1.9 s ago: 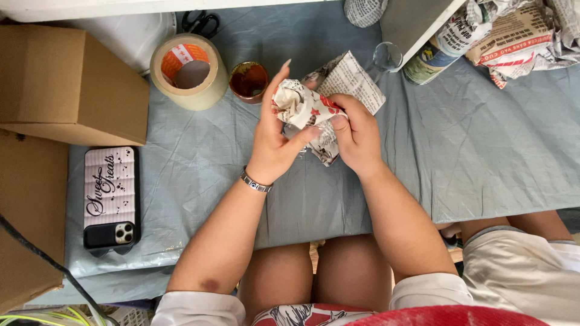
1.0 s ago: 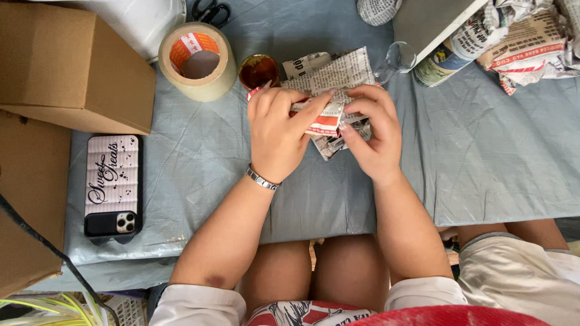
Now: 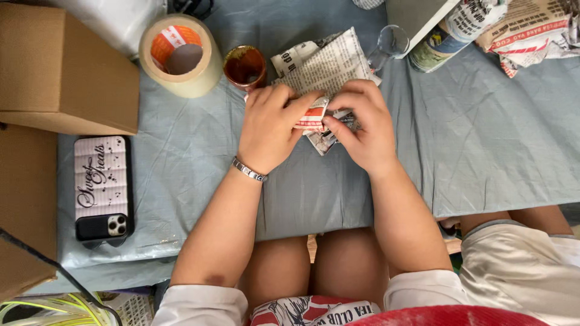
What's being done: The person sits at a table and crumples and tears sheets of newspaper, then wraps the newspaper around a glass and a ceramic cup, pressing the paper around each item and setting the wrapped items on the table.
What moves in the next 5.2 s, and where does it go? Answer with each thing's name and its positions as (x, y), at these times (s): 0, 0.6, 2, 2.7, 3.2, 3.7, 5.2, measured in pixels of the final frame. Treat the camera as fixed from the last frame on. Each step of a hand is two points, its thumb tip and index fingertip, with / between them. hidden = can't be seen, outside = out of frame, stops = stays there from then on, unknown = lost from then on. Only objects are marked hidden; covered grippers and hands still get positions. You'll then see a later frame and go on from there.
newspaper sheet with red print: (310, 113) (312, 109) (311, 108) (311, 106) (316, 96) (315, 103) (327, 104)
left hand: (305, 124)/(320, 94) (303, 115)/(321, 85) (301, 115)/(319, 84) (300, 113)/(317, 81) (307, 102)/(318, 73) (304, 111)/(321, 78) (311, 115)/(323, 81)
right hand: (325, 120)/(335, 105) (330, 112)/(335, 100) (331, 111)/(334, 103) (330, 109)/(333, 99) (337, 101)/(337, 96) (334, 107)/(338, 97) (379, 80)/(375, 98)

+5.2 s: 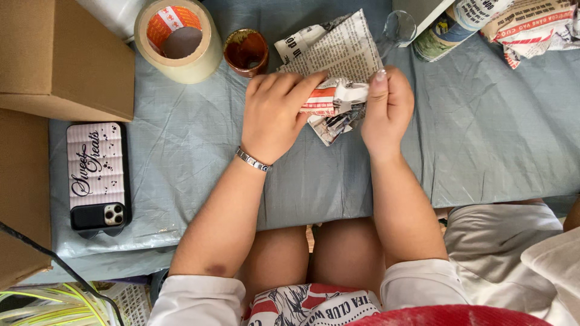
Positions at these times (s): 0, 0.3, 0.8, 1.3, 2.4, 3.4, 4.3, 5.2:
newspaper sheet with red print: (326, 96) (320, 92) (327, 98) (329, 101) (328, 94) (323, 102) (338, 100) (332, 101)
left hand: (310, 107)/(322, 73) (309, 106)/(303, 85) (316, 110)/(320, 82) (319, 115)/(319, 79) (320, 113)/(316, 78) (313, 117)/(312, 91) (325, 118)/(309, 104) (326, 109)/(316, 74)
right hand: (379, 72)/(373, 91) (354, 100)/(359, 65) (359, 80)/(353, 72) (362, 81)/(356, 80) (361, 74)/(357, 66) (343, 92)/(350, 82) (387, 72)/(383, 71) (368, 78)/(370, 90)

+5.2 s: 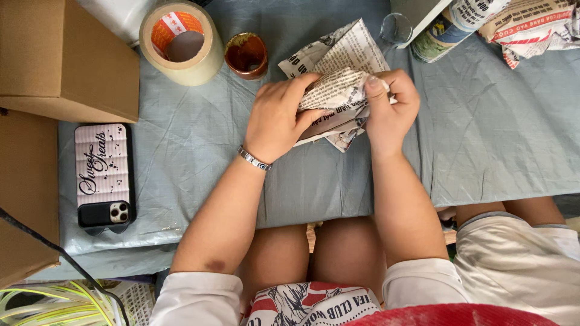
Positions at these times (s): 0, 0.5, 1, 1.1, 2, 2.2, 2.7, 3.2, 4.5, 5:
newspaper sheet with red print: (333, 101) (329, 101) (331, 87) (340, 82) (341, 85) (334, 73) (323, 82) (311, 90) (321, 78) (325, 80)
left hand: (327, 110)/(317, 75) (327, 127)/(312, 80) (310, 95)/(298, 76) (320, 99)/(306, 72) (284, 84)/(291, 65) (282, 83)/(280, 61) (298, 84)/(301, 80) (286, 83)/(297, 77) (256, 75)/(261, 53) (263, 81)/(270, 58)
right hand: (370, 78)/(372, 91) (356, 85)/(357, 68) (355, 97)/(368, 69) (339, 99)/(348, 82) (399, 62)/(391, 52) (411, 65)/(417, 42) (327, 106)/(338, 95) (322, 104)/(326, 92) (436, 59)/(480, 51) (377, 80)/(412, 35)

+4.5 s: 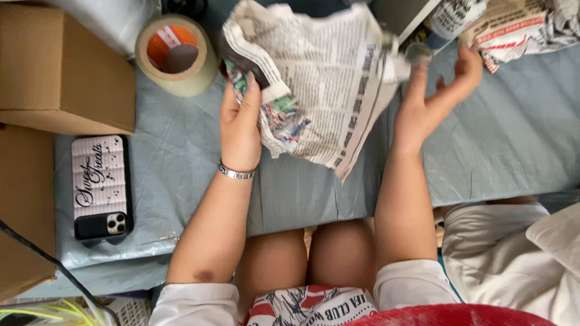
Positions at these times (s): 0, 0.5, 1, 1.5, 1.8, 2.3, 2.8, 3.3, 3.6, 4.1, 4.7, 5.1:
newspaper sheet with red print: (313, 86) (316, 88) (317, 165) (311, 199) (316, 195) (321, 189) (322, 185) (322, 175) (327, 182) stops
left hand: (250, 84)/(255, 63) (257, 89)/(263, 68) (249, 179)/(246, 143) (301, 226)/(309, 192) (303, 237)/(310, 188) (285, 219)/(297, 203) (281, 198)/(283, 188) (273, 168)/(274, 169) (278, 181)/(276, 168) (274, 182)/(264, 145) (330, 200)/(312, 159) (311, 210)/(317, 169)
right hand: (421, 66)/(460, 57) (366, 86)/(397, 44) (350, 119)/(353, 94) (349, 228)/(353, 188) (337, 246)/(339, 213) (364, 198)/(364, 193) (364, 191)/(360, 179) (367, 177)/(364, 168) (365, 191)/(365, 181) (370, 176)/(376, 169) (372, 176)/(379, 158) (360, 230)/(355, 204)

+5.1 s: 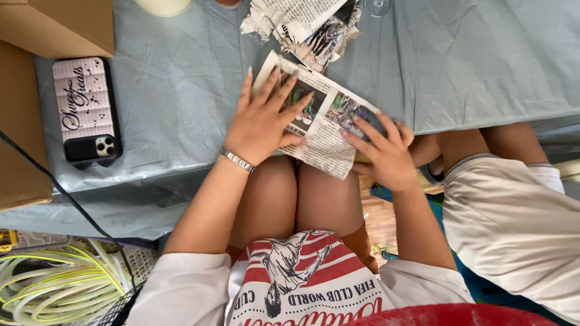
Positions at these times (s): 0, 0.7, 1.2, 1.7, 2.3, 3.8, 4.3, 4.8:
newspaper sheet with red print: (317, 116) (292, 125) (283, 109) (274, 110) (318, 95) (287, 19) (287, 17) (294, 18)
pile of torn newspaper pieces: (306, 23) (306, 23) (306, 23) (306, 23) (306, 23) (283, 67) stops
left hand: (303, 141)/(308, 96) (278, 168)/(293, 144) (256, 123)/(244, 104) (259, 125)/(263, 95) (242, 127)/(230, 98) unknown
right hand: (353, 164)/(348, 134) (340, 160)/(324, 136) (311, 98)/(321, 99) (294, 127)/(289, 101) (350, 116)/(337, 105) (308, 76)/(286, 43) (308, 76)/(287, 41) (307, 81)/(288, 45)

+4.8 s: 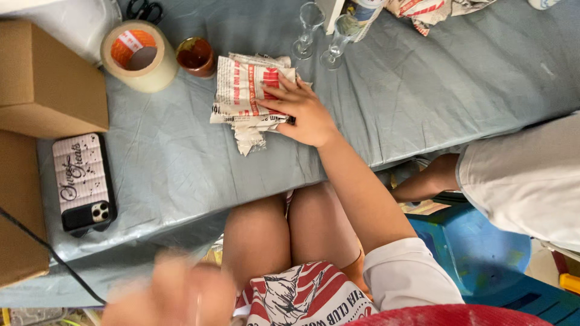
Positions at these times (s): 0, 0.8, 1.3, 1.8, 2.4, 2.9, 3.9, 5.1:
newspaper-wrapped cup: hidden outside hidden hidden (259, 41) (258, 73) (260, 77) (253, 51)
pile of torn newspaper pieces: (256, 122) (268, 130) (274, 132) stops
left hand: (207, 281)/(198, 280) (280, 103)/(268, 71) (285, 107)/(270, 70) (280, 98)/(268, 67) (254, 81)/(229, 48) (268, 97)/(257, 76) (250, 85)/(251, 83) (224, 72)/(226, 78)
right hand: (281, 127)/(259, 101) (255, 33)/(254, 9) unknown

